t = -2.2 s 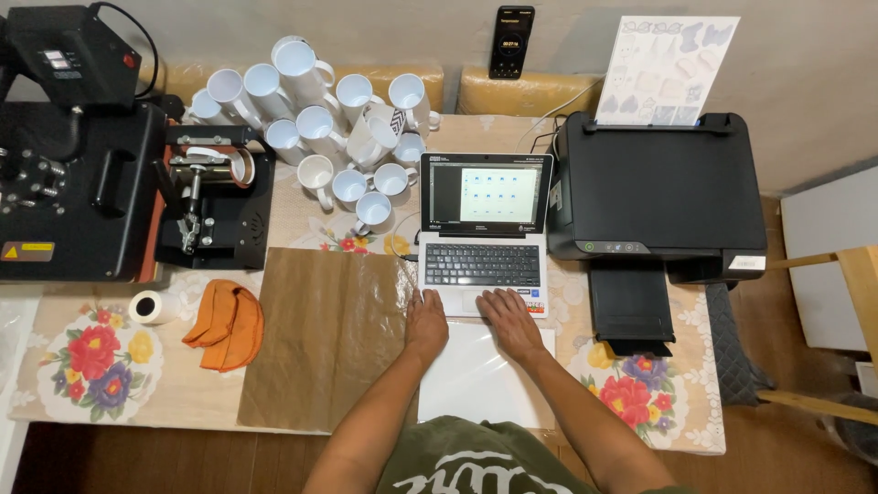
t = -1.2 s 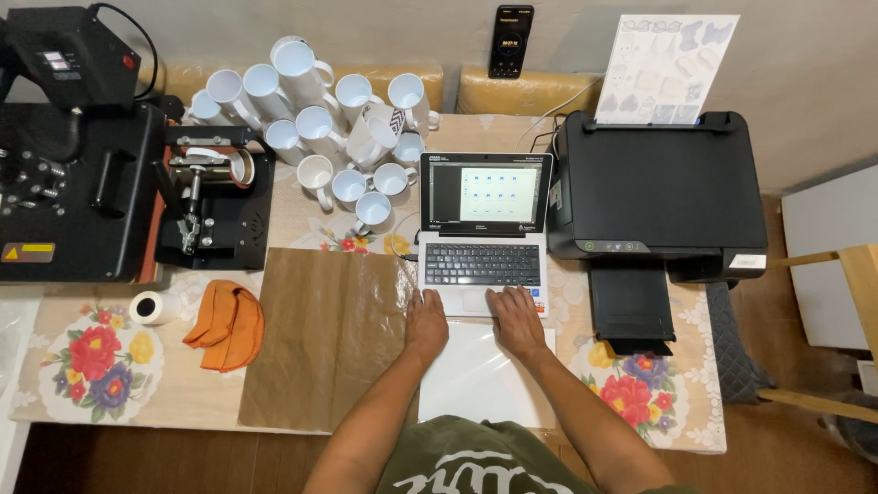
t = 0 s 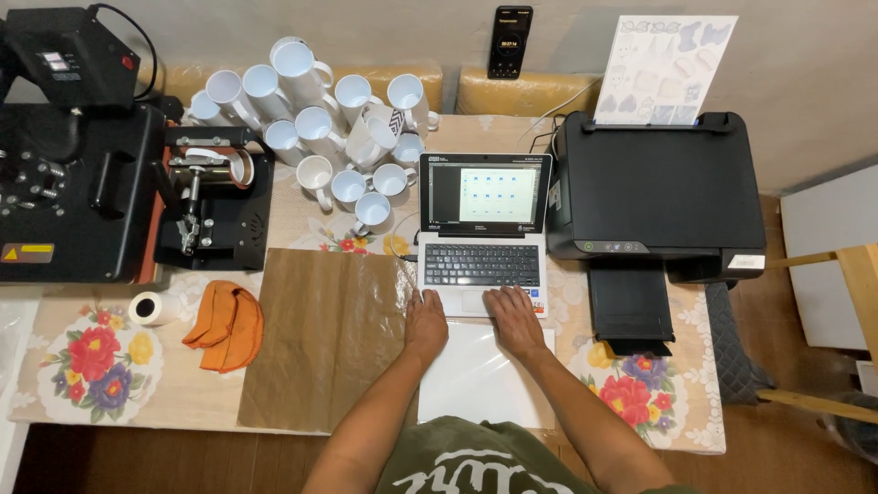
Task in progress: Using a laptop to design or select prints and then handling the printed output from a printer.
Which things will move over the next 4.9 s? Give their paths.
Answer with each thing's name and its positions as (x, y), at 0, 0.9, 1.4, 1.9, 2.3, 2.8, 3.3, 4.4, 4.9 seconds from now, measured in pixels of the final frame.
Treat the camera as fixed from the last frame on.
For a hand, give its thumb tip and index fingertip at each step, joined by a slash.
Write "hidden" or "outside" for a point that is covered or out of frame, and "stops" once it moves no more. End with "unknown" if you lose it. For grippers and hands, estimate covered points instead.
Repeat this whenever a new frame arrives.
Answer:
right hand: (492, 315)/(484, 298) (491, 315)/(487, 306) (490, 315)/(486, 306) (490, 315)/(486, 306) (491, 315)/(486, 306) (491, 315)/(482, 300) (491, 314)/(483, 298) (506, 320)/(511, 297) (521, 331)/(544, 311)

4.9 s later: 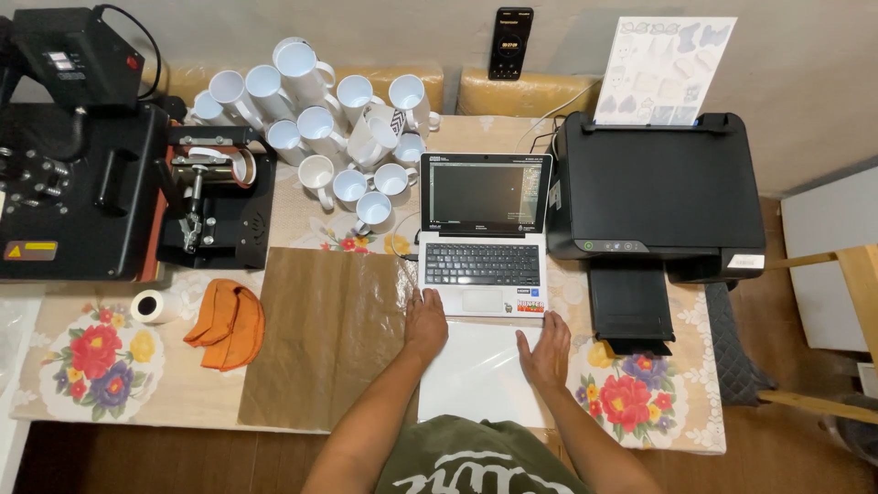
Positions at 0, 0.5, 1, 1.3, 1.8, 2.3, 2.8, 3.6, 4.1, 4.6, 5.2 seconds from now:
right hand: (520, 331)/(544, 312) (522, 331)/(542, 309) (541, 336)/(555, 327) (543, 338)/(548, 339) (549, 333)/(553, 337) (539, 346)/(543, 343) (555, 341)/(557, 341) (550, 355)/(556, 352) (547, 365)/(553, 366) (555, 364)/(562, 363) (549, 386)/(557, 385)

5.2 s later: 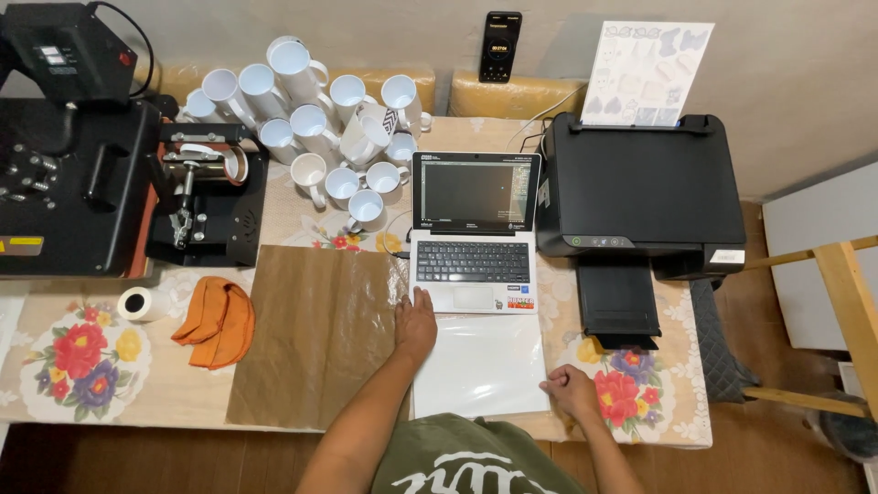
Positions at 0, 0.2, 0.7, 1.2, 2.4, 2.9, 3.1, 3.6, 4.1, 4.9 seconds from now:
right hand: (541, 383)/(549, 381) (545, 380)/(553, 378) (549, 382)/(557, 377) (549, 403)/(551, 391) (478, 323)/(476, 307) (472, 320)/(460, 298) stops

